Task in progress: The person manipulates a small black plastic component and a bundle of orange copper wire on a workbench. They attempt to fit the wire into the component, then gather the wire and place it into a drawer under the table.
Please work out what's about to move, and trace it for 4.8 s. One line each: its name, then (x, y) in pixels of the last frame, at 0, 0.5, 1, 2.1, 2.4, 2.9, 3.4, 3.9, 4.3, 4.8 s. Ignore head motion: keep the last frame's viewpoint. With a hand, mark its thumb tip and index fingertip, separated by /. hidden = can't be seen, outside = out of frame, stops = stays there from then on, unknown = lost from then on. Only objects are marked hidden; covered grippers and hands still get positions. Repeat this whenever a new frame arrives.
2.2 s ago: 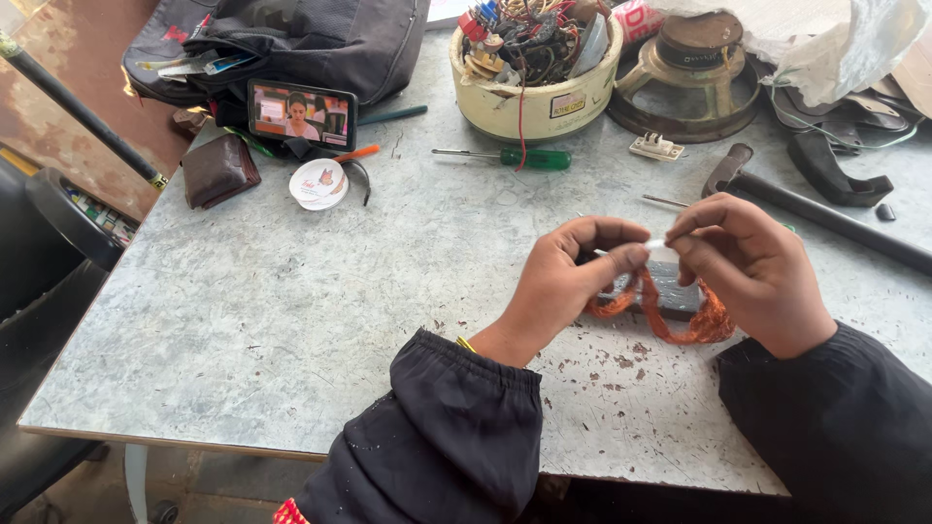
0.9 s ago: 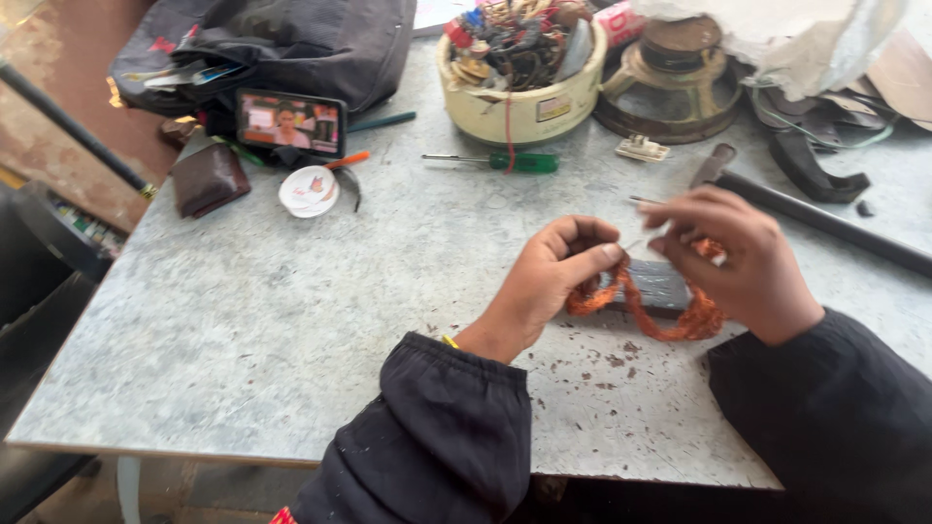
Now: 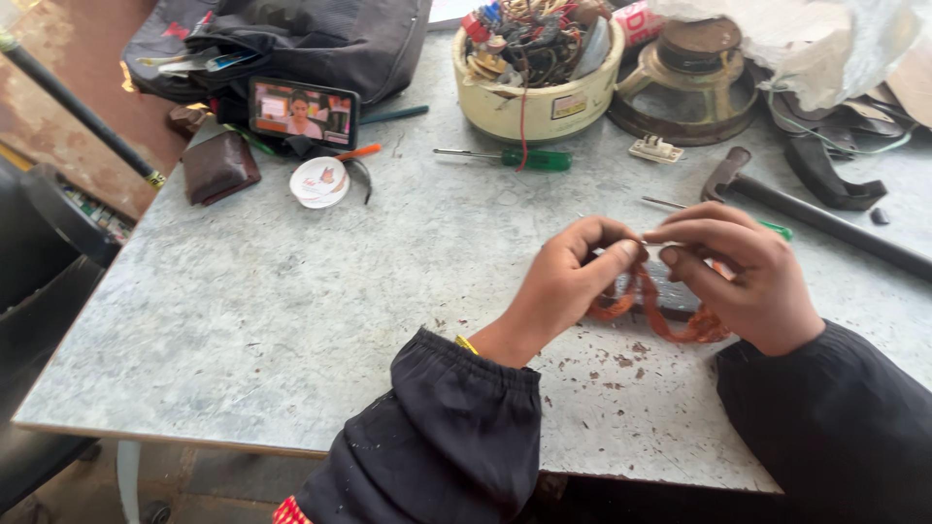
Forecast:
orange copper wire bundle: (690, 323) (688, 324) (725, 284) (718, 285) (722, 281) (742, 266) (702, 300) (721, 294) (743, 263) (744, 275)
small black plastic component: hidden (601, 259) (590, 253) (566, 239) (575, 239) (589, 240) (586, 238) (601, 237) (610, 250) (621, 246)
small silver metal clip: (651, 245) (655, 243) (737, 176) hidden hidden (758, 212) stops
left hand: (631, 245)/(641, 243) (636, 257)/(636, 248) (626, 245)/(627, 246) (597, 225)/(602, 224) (572, 207)/(578, 206) (613, 237)/(622, 217) (612, 240)/(609, 208) (626, 247)/(623, 230) (630, 263)/(629, 228) (632, 269)/(628, 242)
right hand: (669, 261)/(657, 238) (665, 258)/(650, 234) (745, 182)/(746, 158) (759, 226)/(726, 202) (770, 206)/(749, 200) (627, 315)/(623, 225) (685, 238)/(681, 247) (782, 187)/(774, 223) (640, 286)/(638, 210) (651, 274)/(650, 277)

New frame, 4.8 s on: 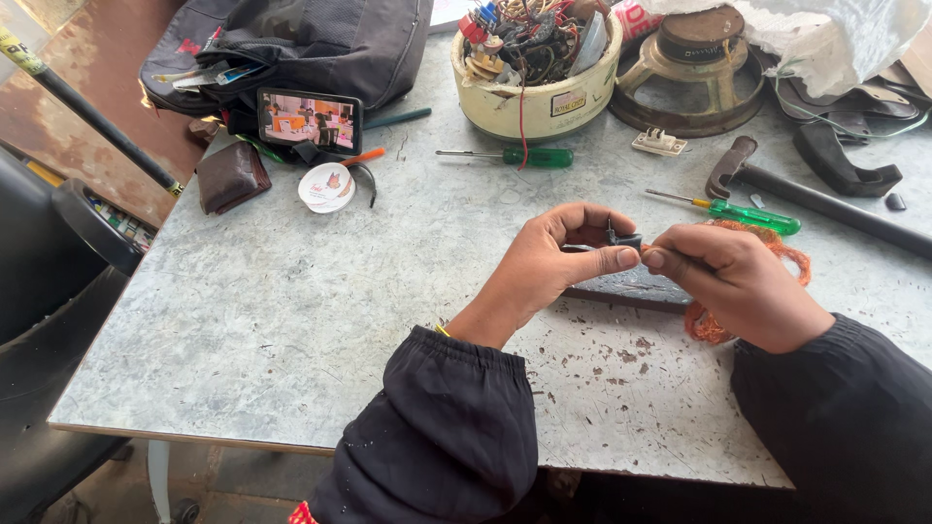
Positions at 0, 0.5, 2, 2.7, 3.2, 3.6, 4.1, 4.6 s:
orange copper wire bundle: (746, 265) (715, 310) (732, 275) (692, 289) (728, 295) (702, 311) (700, 315) (766, 259)
small black plastic component: (620, 240) (597, 228) (596, 222) (605, 223) (617, 241) (630, 237) (627, 236) (625, 249)
left hand: (631, 263)/(628, 236) (611, 242)/(609, 220) (609, 233)/(614, 209) (620, 245)/(618, 201) (645, 266)/(630, 237) (636, 261)/(639, 221) (638, 259)/(638, 232) (638, 267)/(624, 213)
right hand: (652, 267)/(653, 270) (665, 246)/(664, 233) (602, 377)/(555, 351) (646, 275)/(645, 241) (652, 264)/(642, 222) (655, 252)/(649, 224) (655, 254)/(657, 233) (649, 268)/(627, 241)

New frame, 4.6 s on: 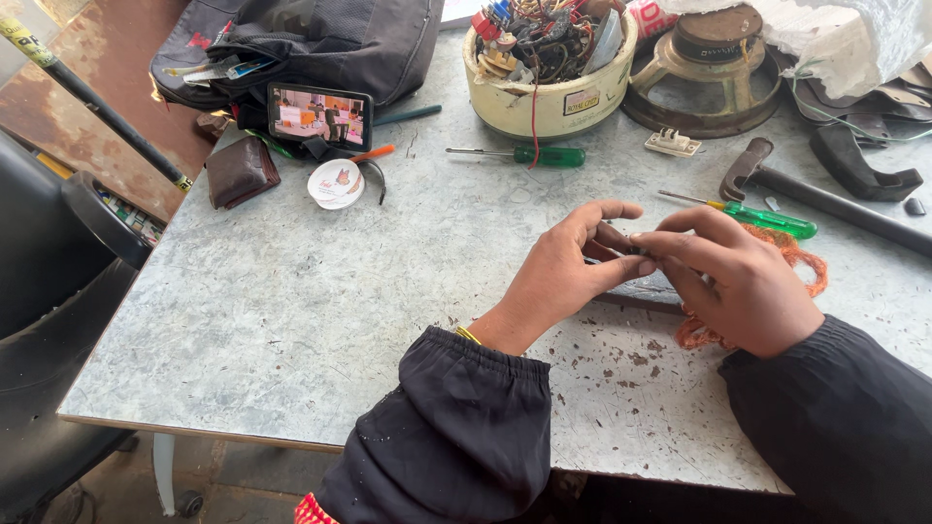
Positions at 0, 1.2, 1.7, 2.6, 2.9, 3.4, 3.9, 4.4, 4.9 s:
orange copper wire bundle: (779, 262) (724, 290) (714, 289) (706, 308) (709, 306) (709, 306) (731, 294) (716, 316) (727, 304)
small black plastic component: (635, 250) (625, 245) (631, 242) (622, 234) (621, 229) (629, 238) (634, 235) (637, 237) (602, 206)
left hand: (648, 269)/(634, 213) (645, 260)/(650, 226) (645, 253)/(651, 227) (640, 244)/(639, 223) (633, 241)/(634, 222) (640, 251)/(642, 234) (639, 248)/(639, 226) (634, 253)/(646, 223) (593, 210)/(605, 189)
right hand: (659, 270)/(637, 242) (653, 268)/(665, 242) (664, 255)/(667, 235) (677, 243)/(675, 222) (687, 228)/(678, 208) (683, 241)/(683, 228) (660, 268)/(653, 215) (676, 264)/(660, 238) (686, 244)/(690, 179)

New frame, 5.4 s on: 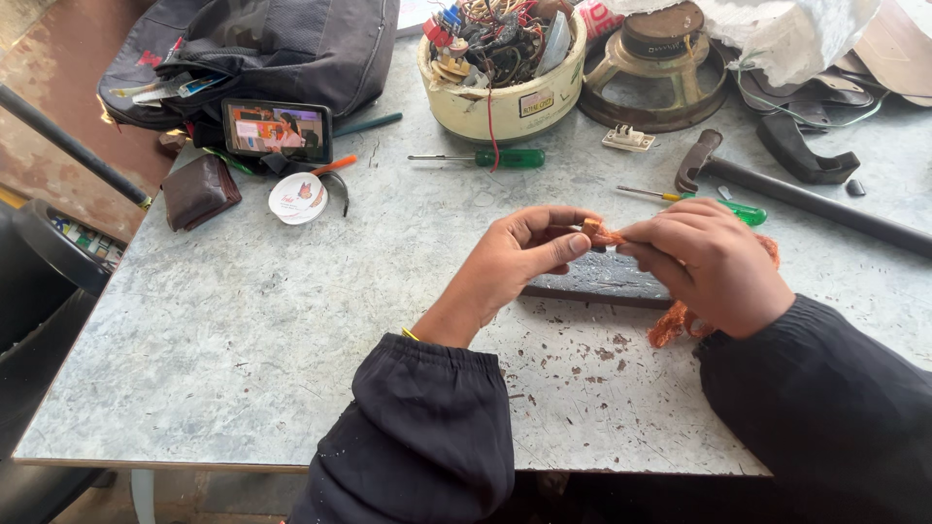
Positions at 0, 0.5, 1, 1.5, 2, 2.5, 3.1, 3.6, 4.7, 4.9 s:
orange copper wire bundle: (681, 313) (686, 299) (683, 316) (703, 274) (730, 251) (701, 275) (683, 312) (691, 277) (676, 274) (682, 308)
small black plastic component: (591, 233) (559, 207) (595, 241) (494, 161) (597, 237) (521, 180) (596, 236) (543, 187) (588, 230) (597, 237)
left hand: (582, 241)/(594, 223) (548, 213)/(561, 193) (594, 256)/(601, 231) (490, 174)/(495, 154) (586, 248)/(595, 223) (514, 192)/(520, 168) (596, 254)/(606, 223) (530, 200)/(539, 173) (589, 251)/(593, 212) (592, 253)/(598, 214)
right hand: (625, 258)/(618, 233) (637, 242)/(637, 195) (622, 269)/(616, 239) (688, 198)/(690, 194) (613, 280)/(607, 200) (680, 199)/(674, 190) (629, 261)/(630, 241) (669, 202)/(681, 156) (611, 273)/(626, 177) (624, 262)/(616, 235)

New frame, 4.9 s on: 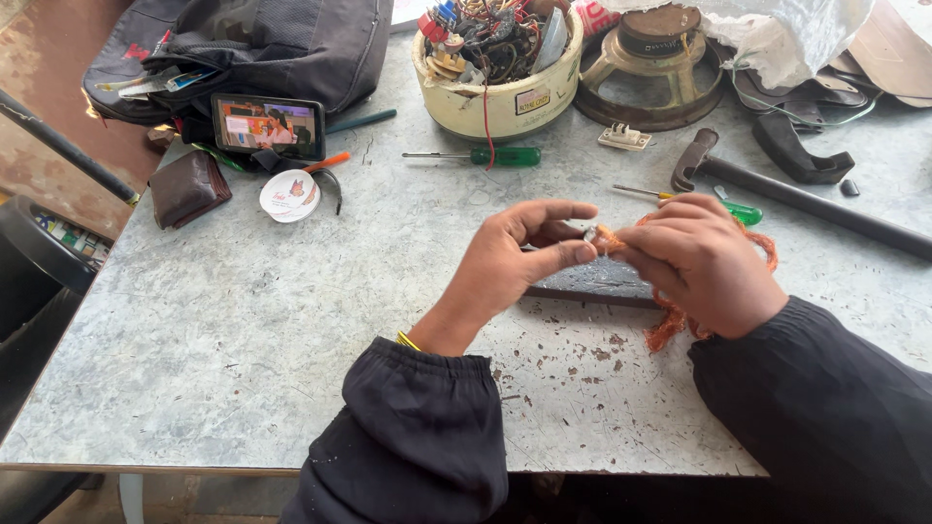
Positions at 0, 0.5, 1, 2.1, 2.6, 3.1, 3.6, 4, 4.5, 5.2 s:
orange copper wire bundle: (677, 309) (673, 281) (673, 303) (707, 245) (683, 298) (672, 282) (671, 283) (673, 288) (668, 300) (667, 283)
small black plastic component: (593, 237) (565, 211) (593, 241) (595, 251) (567, 220) (583, 240) (581, 233) (602, 253) (601, 249) (592, 239)
left hand: (588, 253)/(594, 214) (566, 229)/(570, 195) (593, 261)/(597, 229) (590, 272)/(594, 237) (555, 228)/(565, 199) (575, 251)/(584, 221) (578, 252)/(583, 217) (607, 273)/(607, 232) (607, 271)/(606, 234) (583, 238)/(578, 202)
right hand: (620, 262)/(612, 235) (624, 246)/(622, 186) (626, 263)/(627, 253) (600, 296)/(600, 179) (635, 244)/(616, 243) (687, 193)/(654, 206) (656, 212)/(646, 206) (612, 268)/(625, 216) (628, 246)/(635, 222) (614, 271)/(617, 237)

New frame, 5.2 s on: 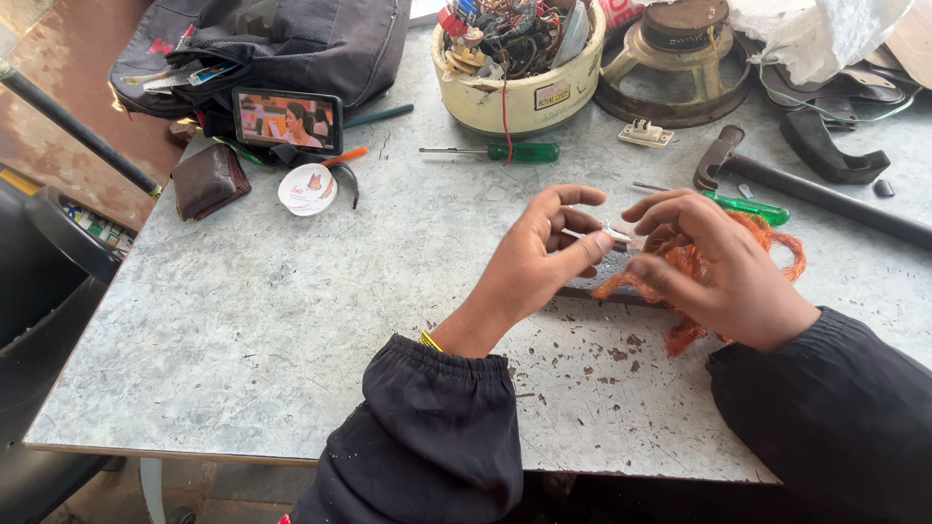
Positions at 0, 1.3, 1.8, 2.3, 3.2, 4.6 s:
small black plastic component: (615, 237) (613, 228) (625, 260) (589, 223) (622, 250) (598, 220)
left hand: (605, 237)/(600, 199) (604, 240)/(604, 191) (619, 268)/(633, 243) (582, 230)/(599, 199) (613, 258)/(624, 226) (587, 229)/(595, 197)
right hand: (637, 270)/(641, 236) (677, 213)/(666, 207) (707, 200)/(694, 201) (675, 222)/(678, 196) (688, 201)/(676, 236) (642, 254)/(641, 234)

